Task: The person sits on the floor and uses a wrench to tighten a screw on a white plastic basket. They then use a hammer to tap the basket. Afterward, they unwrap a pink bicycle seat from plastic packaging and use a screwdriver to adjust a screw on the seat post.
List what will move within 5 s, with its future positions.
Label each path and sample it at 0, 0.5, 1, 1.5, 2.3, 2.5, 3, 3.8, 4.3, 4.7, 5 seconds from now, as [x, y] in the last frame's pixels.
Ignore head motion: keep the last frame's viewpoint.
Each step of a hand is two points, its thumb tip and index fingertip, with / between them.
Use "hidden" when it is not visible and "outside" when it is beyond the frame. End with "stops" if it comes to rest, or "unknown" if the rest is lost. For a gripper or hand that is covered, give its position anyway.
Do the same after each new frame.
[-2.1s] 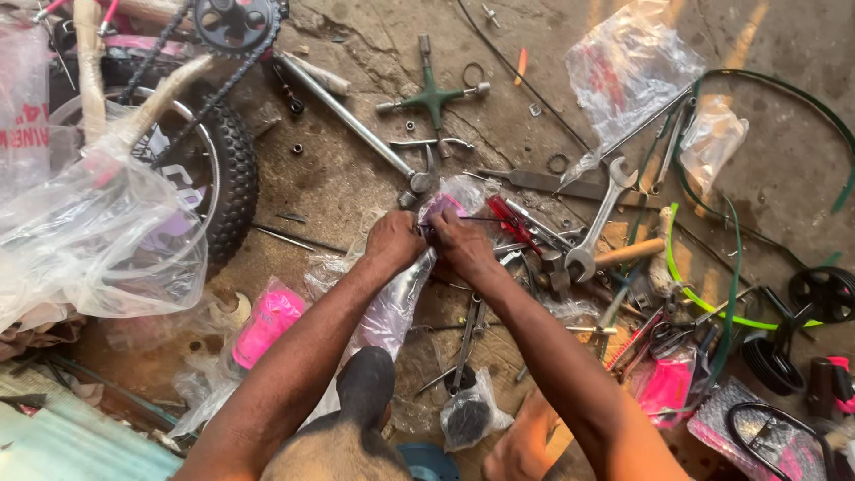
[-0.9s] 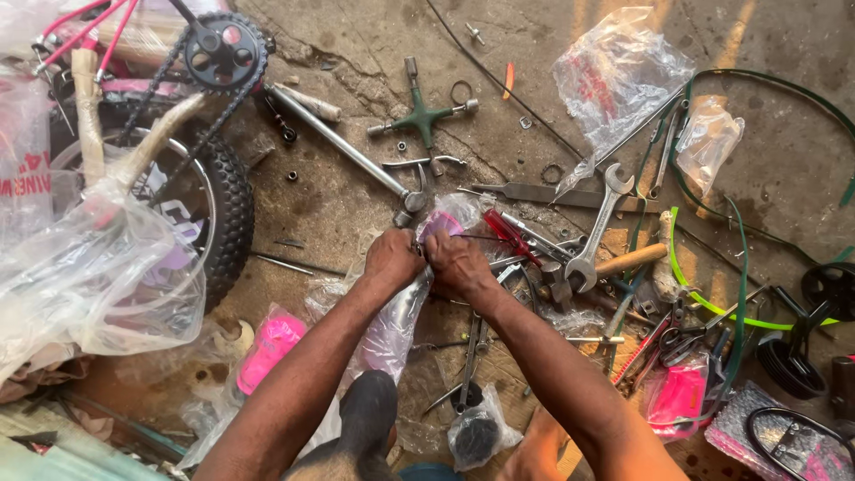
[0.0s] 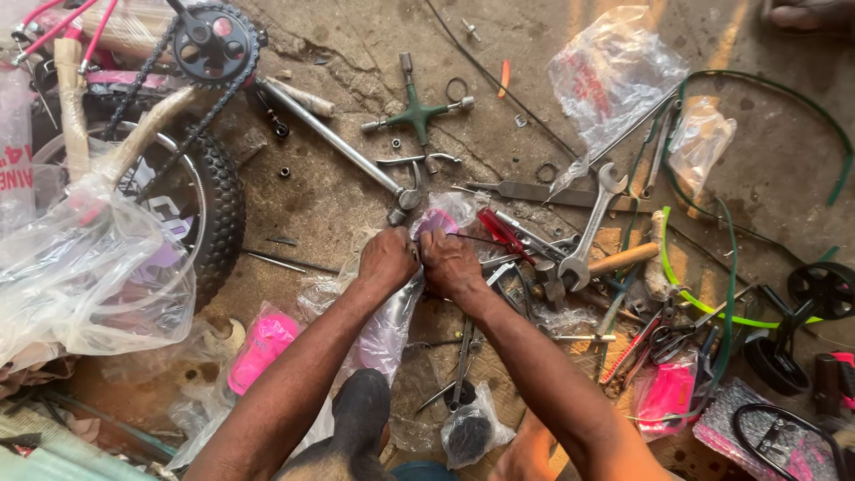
pink plastic-wrapped mudguard with wire stays: [403, 294] [457, 221] [716, 438] outside [462, 269] [464, 273] [476, 272] [495, 282] [480, 312] [475, 308] [475, 302]
metal pliers: [502, 274] [502, 274] [502, 274] [502, 274] [502, 274] [504, 270] [517, 277] [577, 345] [505, 290] stops
left hand: [408, 247]/[402, 246] [445, 191]/[449, 175] [652, 379]/[708, 348] [662, 480]/[731, 365] [384, 242]/[374, 232] [393, 251]/[387, 249] [423, 244]/[417, 222] [435, 258]/[443, 236] [456, 270]/[467, 255] [461, 261]/[469, 255] [445, 260]/[460, 252]
right hand: [439, 255]/[435, 248] [520, 259]/[556, 217] outside outside [546, 294]/[541, 282] [514, 303]/[517, 285] [537, 300]/[541, 277] [560, 386]/[545, 358] [541, 365]/[557, 302] [558, 371]/[565, 296] [529, 338]/[568, 289]

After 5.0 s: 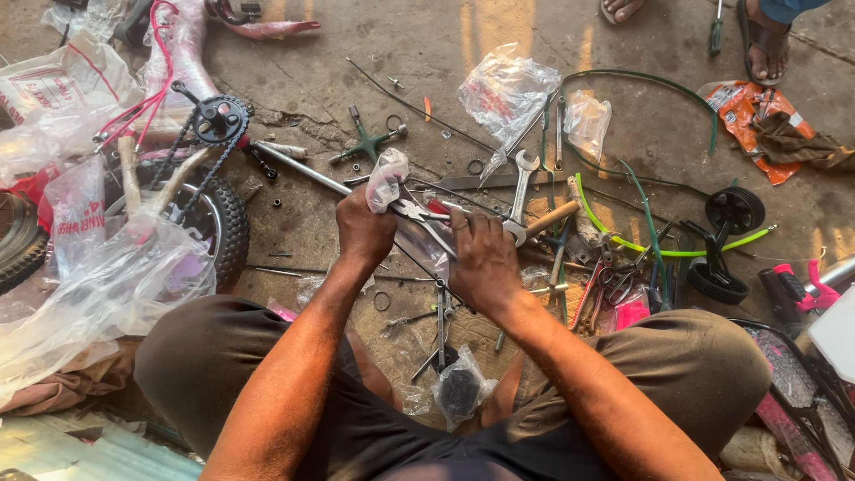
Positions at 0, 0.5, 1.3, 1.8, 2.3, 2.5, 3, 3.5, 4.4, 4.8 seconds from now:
metal pliers: [429, 222] [434, 226] [431, 237] [432, 237] [487, 234] [501, 239] [433, 237] [425, 223] stops
left hand: [385, 201]/[392, 195] [387, 202]/[393, 197] [392, 203]/[393, 207] [396, 201]/[392, 206] [365, 192]/[362, 189] [370, 194]/[364, 186] [380, 194]/[381, 179] [385, 201]/[384, 191] [381, 207]/[387, 195] [381, 206]/[389, 197]
right hand: [450, 239]/[457, 197] [462, 252]/[461, 200] [442, 270]/[456, 232] [458, 273]/[456, 258] [510, 263]/[494, 248] [506, 276]/[493, 263] [448, 277]/[446, 266] [467, 267]/[450, 213] [432, 269]/[442, 228] [436, 264]/[447, 222]

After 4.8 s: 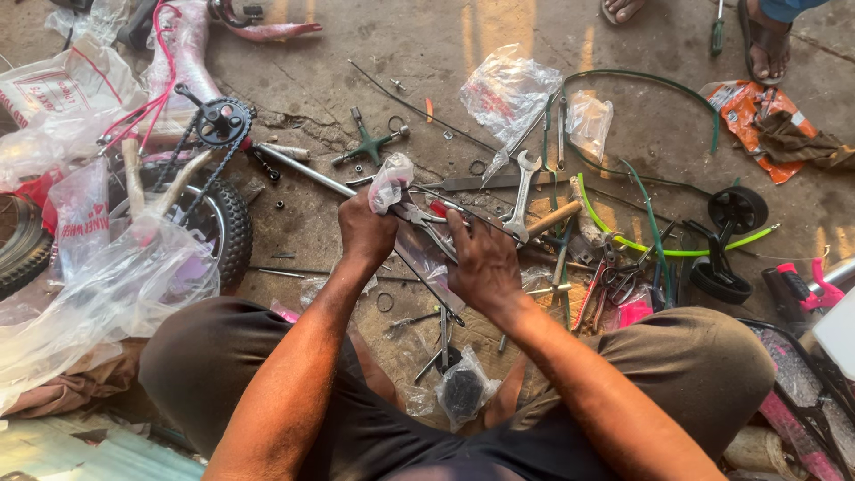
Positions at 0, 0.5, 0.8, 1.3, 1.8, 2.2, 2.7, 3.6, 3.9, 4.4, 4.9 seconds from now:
right hand: [442, 261]/[452, 219] [443, 253]/[452, 211] [451, 254]/[453, 218] [455, 253]/[453, 250] [469, 246]/[441, 203] [453, 248]/[447, 210] [452, 253]/[444, 209] [438, 244]/[440, 208] [444, 243]/[444, 209] [438, 249]/[451, 221] [431, 253]/[441, 212]

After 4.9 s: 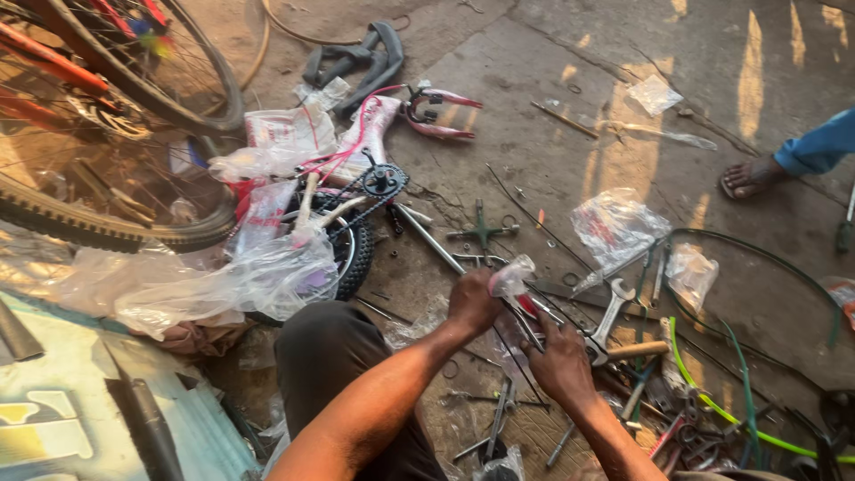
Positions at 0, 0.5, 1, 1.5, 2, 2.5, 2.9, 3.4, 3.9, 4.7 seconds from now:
pink plastic-wrapped mudguard with wire stays: [513, 321] [509, 305] [505, 319] [505, 316] [506, 307] [506, 309] [506, 307] [504, 311] [506, 324] [510, 300]
left hand: [501, 290]/[493, 283] [496, 275]/[491, 278] [490, 284]/[488, 285] [500, 279]/[497, 284] [503, 269]/[496, 275] [497, 273]/[493, 278] [496, 270]/[489, 278] [497, 275]/[491, 281] [491, 289]/[486, 292] [499, 270]/[492, 268]
right hand: [521, 345]/[540, 310] [547, 338]/[551, 309] [517, 342]/[540, 313] [515, 336]/[517, 350] [531, 339]/[531, 332] [525, 350]/[527, 322] [525, 342]/[532, 305] [517, 345]/[539, 306] [514, 353]/[510, 353] [524, 336]/[554, 305]

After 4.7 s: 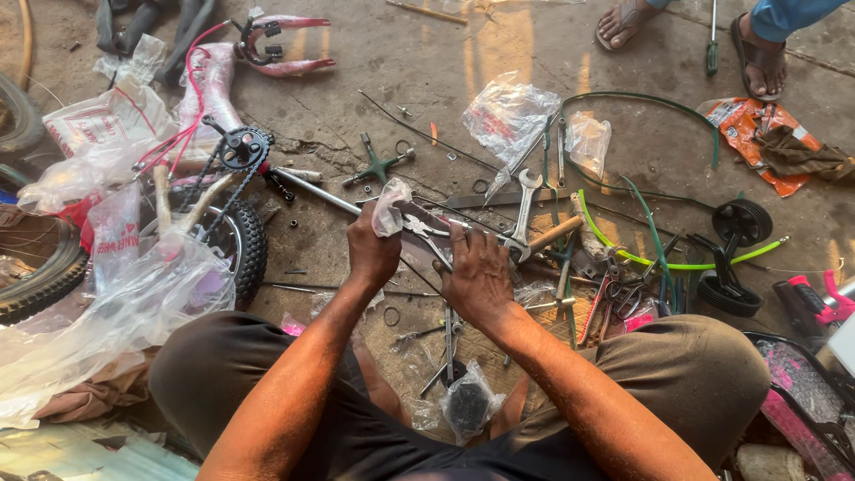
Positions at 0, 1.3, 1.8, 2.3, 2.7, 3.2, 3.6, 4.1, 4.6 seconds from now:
metal pliers: [429, 237] [429, 243] [439, 252] [438, 242] [441, 242] [439, 251] [442, 262] [434, 246] [442, 262]
left hand: [397, 208]/[391, 207] [391, 220]/[390, 223] [396, 209]/[392, 194] [400, 206]/[393, 214] [402, 215]/[397, 217] [403, 219]/[400, 222] stops
right hand: [441, 265]/[460, 225] [474, 263]/[462, 229] [448, 282]/[437, 274] [440, 272]/[439, 232] [448, 270]/[448, 233] [445, 282]/[458, 244] [448, 279]/[449, 288] [455, 276]/[465, 233] [450, 286]/[453, 258]

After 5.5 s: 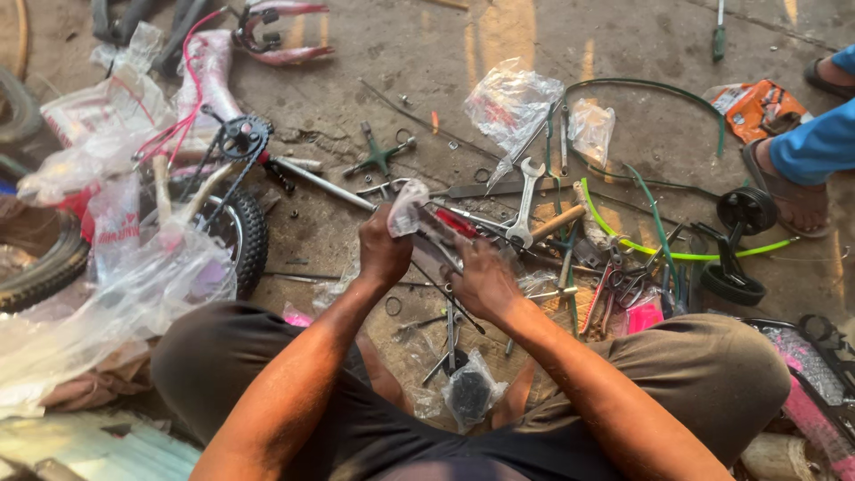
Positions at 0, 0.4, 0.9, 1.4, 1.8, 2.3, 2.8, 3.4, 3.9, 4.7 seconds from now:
pink plastic-wrapped mudguard with wire stays: [426, 242] [424, 239] [426, 243] [425, 243] [425, 247] [429, 247] [431, 243] [434, 244] [434, 215] [480, 242]
metal pliers: [440, 247] [439, 236] [440, 239] [447, 251] [442, 244] [448, 255] [448, 255] [460, 246] [516, 183] [501, 169]
left hand: [409, 209]/[408, 214] [408, 210]/[406, 211] [407, 217]/[404, 215] [409, 214]/[406, 220] [410, 212]/[410, 209] [413, 214]/[412, 220] [417, 214]/[414, 220] [415, 213]/[409, 215] [373, 202]/[381, 204] [477, 266]/[452, 213]
right hand: [447, 269]/[462, 235] [464, 257]/[468, 220] [463, 263]/[467, 221] [456, 287]/[450, 282] [460, 270]/[471, 233] [441, 281]/[452, 248] [446, 276]/[445, 280] [468, 267]/[477, 254] [530, 189]/[515, 192] [535, 165]/[528, 205]

